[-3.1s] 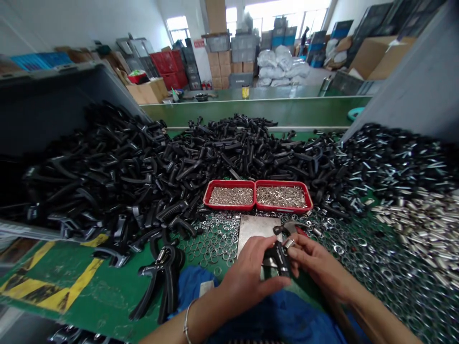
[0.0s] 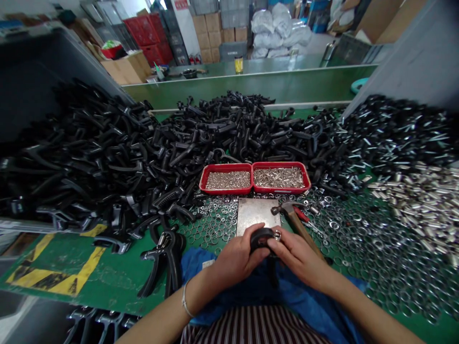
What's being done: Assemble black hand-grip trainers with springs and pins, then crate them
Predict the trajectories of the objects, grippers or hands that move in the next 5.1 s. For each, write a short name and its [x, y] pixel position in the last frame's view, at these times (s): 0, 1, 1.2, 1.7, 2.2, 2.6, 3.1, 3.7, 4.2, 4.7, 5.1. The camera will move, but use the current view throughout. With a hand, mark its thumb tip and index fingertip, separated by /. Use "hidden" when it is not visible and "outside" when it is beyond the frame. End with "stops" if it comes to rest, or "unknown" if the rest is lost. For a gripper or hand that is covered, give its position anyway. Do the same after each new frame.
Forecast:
black hand-grip trainer: [267, 243] [259, 228] [259, 228] [259, 228] [259, 228] [259, 228] [262, 229] stops
wooden-handled claw hammer: [305, 235] [305, 235] [305, 235] [305, 235] [305, 235] [305, 235] [305, 235] [305, 235] [305, 235] [307, 247] [298, 236]
left hand: [267, 249]/[263, 228] [264, 174]/[263, 176] [264, 175]/[263, 178] [267, 175]/[265, 177] [260, 183]/[259, 181] [260, 219]/[255, 222] [265, 220]/[260, 219] [265, 239]/[264, 225] [269, 224]/[263, 213] stops
right hand: [268, 241]/[269, 247] [272, 177]/[274, 176] [271, 176]/[271, 177] [271, 174]/[270, 176] [272, 172]/[272, 172] [277, 171]/[273, 171] [285, 179]/[284, 183] [278, 212]/[281, 219] [271, 212]/[275, 219] [293, 225]/[301, 226] [297, 233]/[297, 230]

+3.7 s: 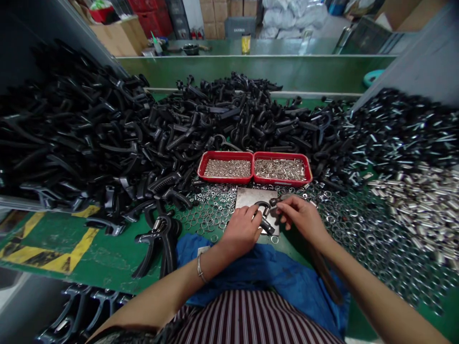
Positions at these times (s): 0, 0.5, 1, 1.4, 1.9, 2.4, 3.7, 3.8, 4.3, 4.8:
black hand-grip trainer: [263, 220] [262, 218] [262, 219] [263, 220] [259, 220] [253, 212] stops
wooden-handled claw hammer: [317, 257] [317, 257] [309, 240] [301, 228] [293, 227] [340, 225] stops
red-handled screwdriver: [299, 207] [299, 207] [299, 207] [299, 207] [299, 207] [299, 207] [272, 193] [270, 194] [279, 182] [273, 196]
left hand: [262, 229]/[262, 216] [267, 215]/[262, 204] [267, 215]/[263, 208] [267, 215]/[263, 207] [256, 229]/[249, 203] [247, 216]/[246, 204] [251, 219]/[248, 206] stops
right hand: [278, 203]/[280, 210] [270, 203]/[274, 210] [291, 217]/[298, 218] [295, 225]/[295, 222] [284, 227]/[285, 230] [318, 204]/[318, 198] [263, 196]/[266, 196] [260, 199]/[262, 198] [268, 189]/[269, 188] [264, 201]/[266, 199]

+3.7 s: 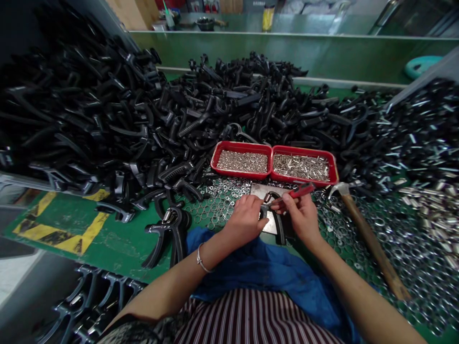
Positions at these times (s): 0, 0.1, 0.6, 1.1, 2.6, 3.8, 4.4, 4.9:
red-handled screwdriver: [296, 194] [294, 195] [307, 183] [297, 198] [312, 214] stops
left hand: [267, 219]/[264, 205] [266, 219]/[264, 205] [267, 219]/[265, 205] [267, 220]/[265, 206] [232, 160]/[231, 162] [268, 207]/[266, 208] [272, 210]/[265, 208] [269, 209]/[266, 208]
right hand: [285, 197]/[287, 197] [281, 199]/[283, 198] [292, 189]/[292, 188] [285, 202]/[286, 200] [258, 163]/[260, 166] [296, 229]/[297, 233] [279, 212]/[279, 215] [272, 214]/[269, 213]

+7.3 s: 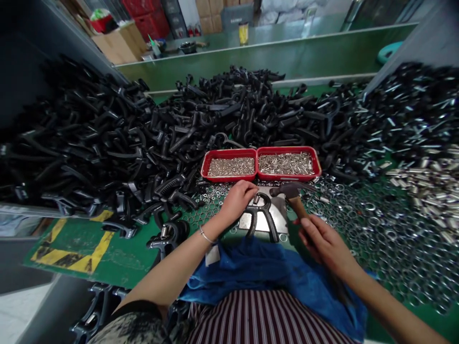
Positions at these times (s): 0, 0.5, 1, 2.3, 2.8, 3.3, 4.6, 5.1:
black hand-grip trainer: [260, 213] [262, 213] [263, 214] [160, 246] [152, 239] [154, 245] [145, 259] [145, 259]
wooden-handled claw hammer: [311, 231] [312, 232] [314, 211] hidden [311, 266] stops
black plastic grip handle: hidden hidden hidden hidden hidden hidden [169, 214] [229, 204]
silver coil spring: hidden hidden hidden hidden hidden hidden [331, 191] [266, 229]
left hand: [257, 190]/[259, 191] [260, 194]/[258, 196] [260, 208]/[261, 200] [155, 264]/[153, 261] [152, 245]/[149, 249] [149, 254]/[149, 253] [197, 212]/[195, 213] [222, 210]/[225, 209]
right hand: [301, 221]/[299, 231] [300, 219]/[298, 229] [305, 210]/[305, 219] unknown

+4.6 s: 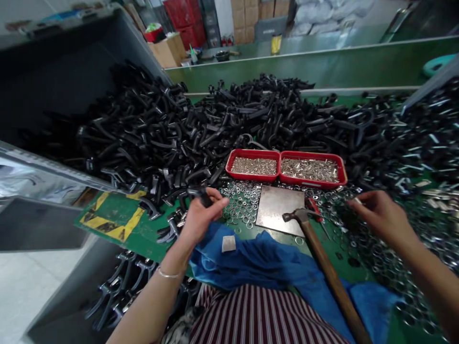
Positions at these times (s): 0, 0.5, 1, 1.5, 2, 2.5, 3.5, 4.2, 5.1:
black plastic grip handle: [203, 197] [249, 200] [262, 198] [265, 199] [257, 197] [273, 217] [282, 224] [281, 202] [277, 207]
silver coil spring: [356, 202] [286, 225] [282, 214] [286, 213] [300, 204] [299, 206] [288, 210] [273, 193] [269, 191]
left hand: [226, 199]/[223, 200] [242, 205]/[245, 205] [281, 212]/[277, 203] [283, 212]/[278, 205] [259, 207]/[262, 202] [276, 226]/[282, 203] [288, 216]/[285, 221] [285, 191]/[288, 197] [278, 192]/[281, 199]
right hand: [348, 201]/[358, 202] [284, 226]/[286, 224] [286, 214]/[286, 214] [290, 209]/[286, 210] [298, 209]/[298, 198] [297, 210]/[298, 204] [311, 220]/[306, 217] [324, 206]/[323, 203] [318, 209]/[316, 206]

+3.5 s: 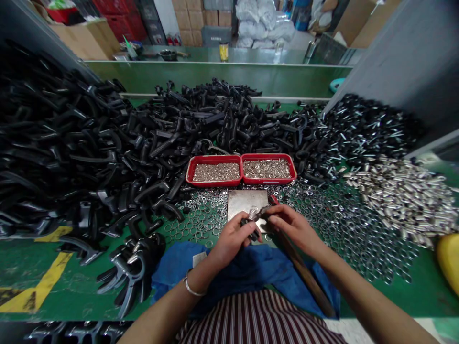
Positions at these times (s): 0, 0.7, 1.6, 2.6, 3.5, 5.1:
black plastic grip handle: [250, 228] [246, 207] [243, 212] [246, 211] [241, 210] [237, 220]
silver coil spring: [253, 213] [237, 198] [233, 197] [236, 187] [234, 192] [226, 212]
black-knobbed adjusting screw: hidden hidden hidden [265, 204] [252, 206] [248, 220]
left hand: [254, 219]/[252, 223] [248, 196]/[252, 200] [242, 197]/[246, 202] [253, 190]/[249, 195] [246, 202]/[242, 198] [239, 213]/[240, 211]
right hand: [275, 218]/[270, 215] [283, 202]/[282, 200] [279, 205]/[277, 203] [269, 208]/[272, 202] [251, 211]/[248, 216] [253, 221]/[246, 238]

